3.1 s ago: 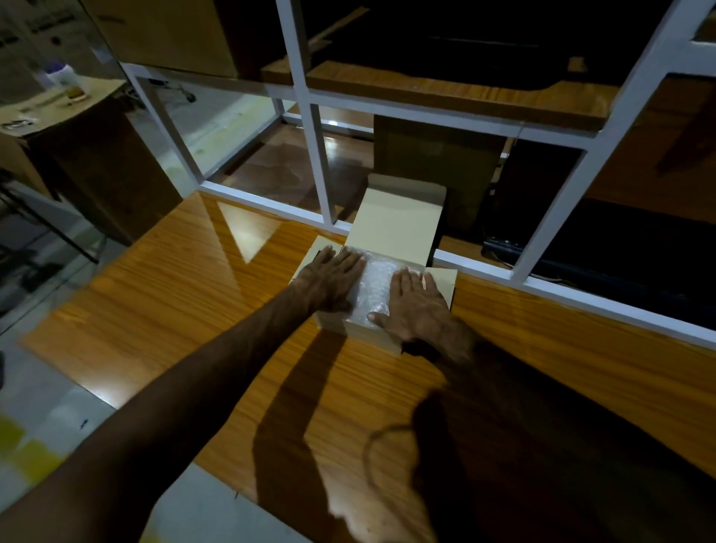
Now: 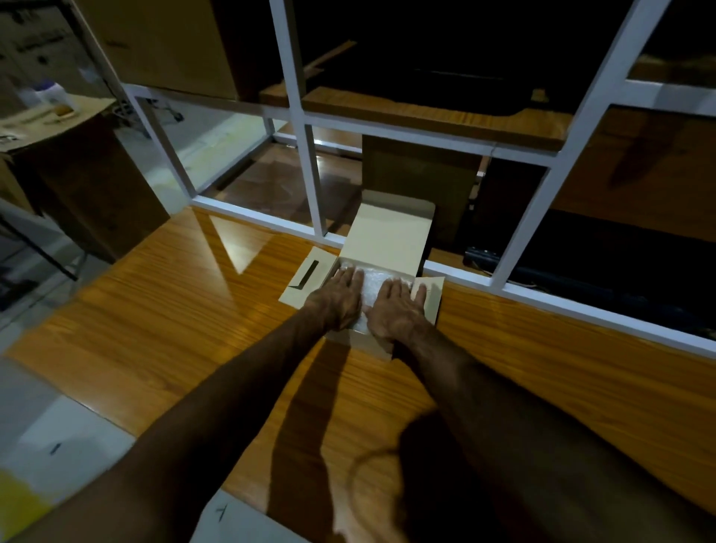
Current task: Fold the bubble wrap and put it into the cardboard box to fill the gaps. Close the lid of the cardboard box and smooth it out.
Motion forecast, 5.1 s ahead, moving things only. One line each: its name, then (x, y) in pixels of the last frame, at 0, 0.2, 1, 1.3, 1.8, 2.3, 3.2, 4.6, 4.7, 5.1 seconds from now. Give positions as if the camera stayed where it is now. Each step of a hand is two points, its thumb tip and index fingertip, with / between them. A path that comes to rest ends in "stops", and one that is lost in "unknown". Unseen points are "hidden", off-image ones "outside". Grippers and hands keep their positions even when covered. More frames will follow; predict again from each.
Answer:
right hand: (366, 306)/(392, 277) (376, 316)/(389, 276) (375, 332)/(386, 276) (365, 329)/(385, 279) (365, 329)/(383, 278) (417, 305)/(447, 293) (407, 304)/(406, 286) (375, 316)/(385, 301) (380, 308)/(387, 289) (415, 241)/(440, 236)

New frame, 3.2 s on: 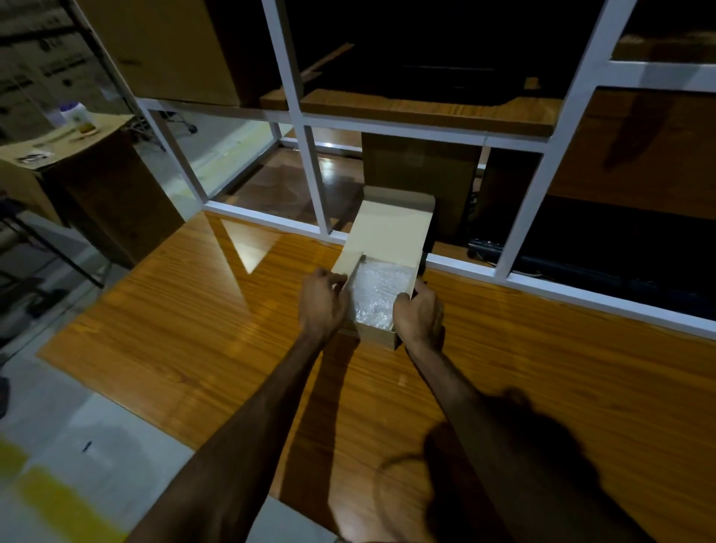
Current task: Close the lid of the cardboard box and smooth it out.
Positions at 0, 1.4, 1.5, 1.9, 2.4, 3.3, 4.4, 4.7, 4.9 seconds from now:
left hand: (350, 284)/(345, 281) (388, 320)/(344, 282) (390, 320)/(334, 272) (389, 318)/(304, 275) (386, 313)/(296, 284) (326, 312)/(300, 284) (317, 317)/(315, 291) (339, 339)/(326, 299) (340, 345)/(325, 300)
right hand: (408, 296)/(407, 278) (378, 308)/(387, 293) (383, 301)/(390, 282) (415, 233)/(441, 229) (418, 226)/(397, 247) (382, 319)/(400, 280) (382, 323)/(389, 296) (393, 339)/(382, 301) (398, 342)/(381, 302)

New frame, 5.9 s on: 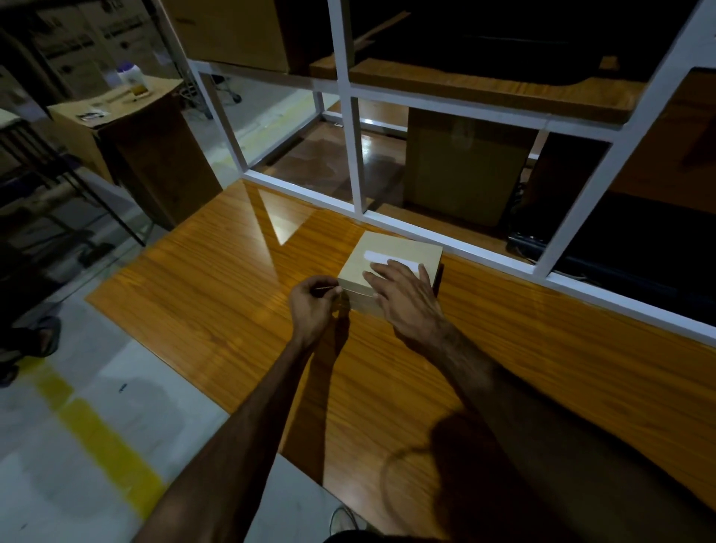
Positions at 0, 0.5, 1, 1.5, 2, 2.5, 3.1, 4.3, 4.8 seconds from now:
small cardboard box with hinged lid: (390, 273) (392, 274) (394, 274) (394, 274) (394, 276) (396, 260) (386, 252) (371, 249) (351, 252)
left hand: (339, 290)/(337, 286) (342, 286)/(342, 285) (355, 325)/(353, 286) (355, 315)/(355, 283) (363, 287)/(341, 283) (362, 262)/(352, 256) (336, 254)/(321, 251) (321, 261)/(307, 253) (369, 266)/(326, 258)
right hand: (379, 291)/(366, 269) (382, 295)/(364, 275) (391, 305)/(381, 283) (403, 316)/(392, 287) (409, 290)/(433, 294) (422, 275)/(434, 271) (416, 254)/(444, 238) (422, 261)/(436, 246) unknown

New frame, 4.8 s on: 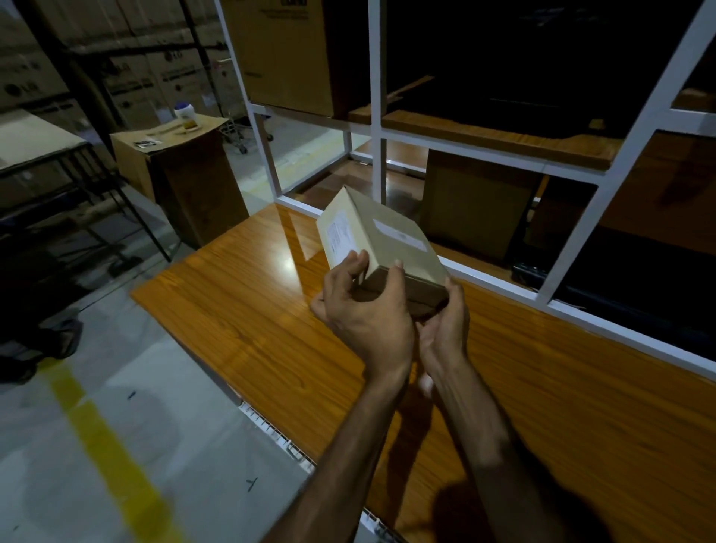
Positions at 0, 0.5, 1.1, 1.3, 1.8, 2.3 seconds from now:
small cardboard box with hinged lid: (381, 249) (397, 255) (395, 288) stops
left hand: (394, 261)/(362, 251) (364, 265)/(346, 263) (356, 281)/(349, 284) (359, 279)/(353, 285) (356, 289)/(354, 288) (359, 286)/(353, 286)

